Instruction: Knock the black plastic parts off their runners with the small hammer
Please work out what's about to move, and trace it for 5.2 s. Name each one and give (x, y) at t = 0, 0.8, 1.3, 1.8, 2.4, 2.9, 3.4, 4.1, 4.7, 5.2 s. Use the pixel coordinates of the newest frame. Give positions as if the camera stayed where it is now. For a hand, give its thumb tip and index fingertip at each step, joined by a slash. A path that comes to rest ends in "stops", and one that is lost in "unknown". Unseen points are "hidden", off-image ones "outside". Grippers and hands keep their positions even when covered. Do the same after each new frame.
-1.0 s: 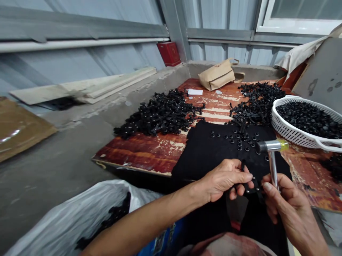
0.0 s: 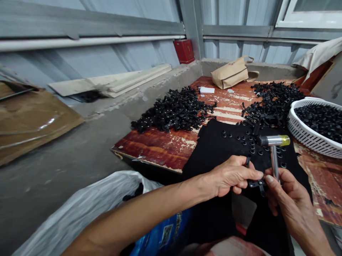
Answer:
small hammer with yellow and black tips: (276, 171) (298, 194) (296, 193) (295, 192) (294, 191) (294, 191) (289, 188) (289, 159) (290, 161) (287, 168)
black plastic runner with parts: (255, 181) (247, 151) (247, 151) (247, 151) (247, 150) (247, 150) (247, 149) (247, 151) stops
left hand: (270, 177)/(254, 173) (247, 149)/(243, 147) (246, 149)/(244, 146) (247, 149)/(244, 146) (246, 148)/(244, 145) (247, 148)/(245, 145) (247, 149)/(244, 144) (246, 149)/(243, 144) (246, 150)/(242, 146) (245, 153)/(242, 151)
right hand: (268, 176)/(265, 175) (288, 197)/(284, 192) (285, 197)/(282, 192) (285, 197)/(282, 192) (283, 196)/(280, 192) (286, 192)/(281, 191) (286, 198)/(278, 186) (293, 180)/(287, 152) (292, 181)/(283, 154) (291, 184)/(287, 160)

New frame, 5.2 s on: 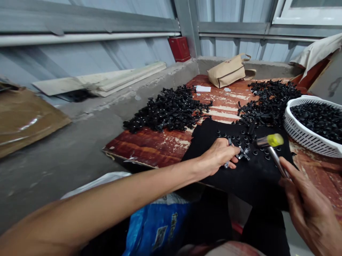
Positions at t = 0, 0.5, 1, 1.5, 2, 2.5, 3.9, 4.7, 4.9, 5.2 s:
small hammer with yellow and black tips: (281, 169) (292, 170) (296, 171) (296, 170) (295, 170) hidden (279, 147) (274, 151) (271, 157) (287, 170)
black plastic runner with parts: (239, 152) (241, 153) (240, 162) (245, 157) (245, 157) (245, 158) (244, 158) (244, 160) (244, 162) (236, 152)
left hand: (239, 153)/(236, 151) (239, 156)/(238, 153) (243, 148)/(239, 153) (247, 145)/(242, 151) (247, 145)/(242, 152) (245, 145)/(242, 151) (244, 148)/(241, 154) (245, 149)/(242, 154) (245, 149)/(243, 154) (240, 155)/(235, 153)
right hand: (286, 184)/(281, 160) (290, 184)/(293, 162) (294, 184)/(296, 164) stops

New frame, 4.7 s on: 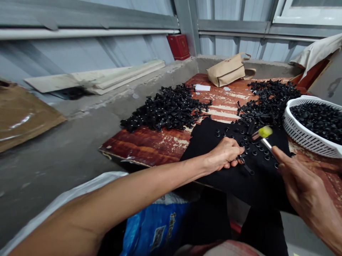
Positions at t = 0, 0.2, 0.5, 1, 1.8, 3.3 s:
small hammer with yellow and black tips: (273, 151) (271, 157) (287, 171) (292, 171) (298, 172) (296, 166)
black plastic runner with parts: (243, 160) (243, 162) (235, 152) (236, 161) (247, 161) (248, 161)
left hand: (244, 149)/(241, 154) (244, 149)/(242, 154) (239, 155)/(234, 153) (233, 165)/(232, 160) (249, 154)/(249, 156) (249, 154)/(246, 159)
right hand: (282, 173)/(272, 149) (282, 174)/(271, 152) (285, 177)/(280, 167) (286, 182)/(284, 173) (291, 180)/(285, 168) (300, 187)/(295, 159)

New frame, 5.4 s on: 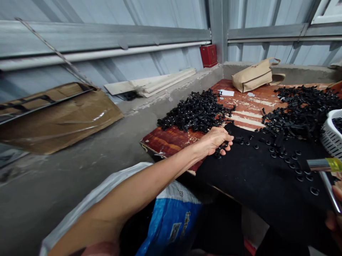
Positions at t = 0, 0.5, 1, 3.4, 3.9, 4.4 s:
black plastic runner with parts: hidden hidden hidden hidden (279, 138) (283, 130)
left hand: (233, 139)/(229, 138) (233, 139)/(229, 137) (231, 139)/(227, 137) (276, 134)/(271, 133) (286, 132)/(280, 133) (284, 129)/(282, 129)

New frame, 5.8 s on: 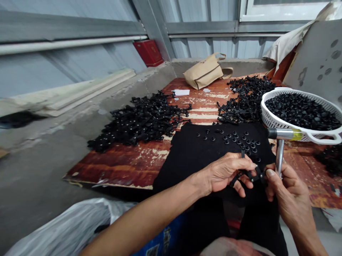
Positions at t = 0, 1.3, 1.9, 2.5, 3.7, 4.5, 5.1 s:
small hammer with yellow and black tips: (278, 167) (283, 165) (282, 164) (281, 165) (278, 162) (284, 168) (288, 169)
black plastic runner with parts: (251, 171) (241, 154) (241, 154) (240, 154) (240, 155) (231, 159) (238, 163)
left hand: (262, 169)/(255, 169) (245, 152)/(234, 151) (244, 152)/(234, 150) (245, 152)/(232, 149) (244, 153)/(232, 150) (225, 163)/(226, 153) (243, 156)/(236, 160)
right hand: (268, 168)/(266, 170) (272, 170)/(271, 169) (272, 169)/(270, 169) (275, 171)/(270, 164) (288, 183)/(277, 158) (284, 182)/(283, 161) (286, 180)/(288, 160)

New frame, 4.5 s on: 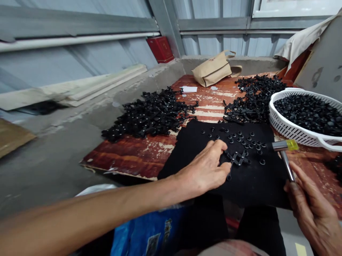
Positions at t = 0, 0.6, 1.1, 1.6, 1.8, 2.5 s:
small hammer with yellow and black tips: (290, 173) (295, 174) (283, 164) (268, 147) (257, 141) (258, 145)
black plastic runner with parts: (235, 159) (242, 164) (238, 157) (232, 163) (227, 170) (225, 170)
left hand: (228, 162)/(229, 152) (247, 157)/(240, 160) (242, 146)/(237, 152) (240, 152)/(232, 159) (234, 157)/(226, 166) (230, 155)/(224, 164)
right hand: (289, 187)/(289, 166) (291, 186)/(295, 165) (287, 178)/(280, 156) (263, 152)/(263, 155) (253, 148)/(257, 146) (254, 152)/(259, 154)

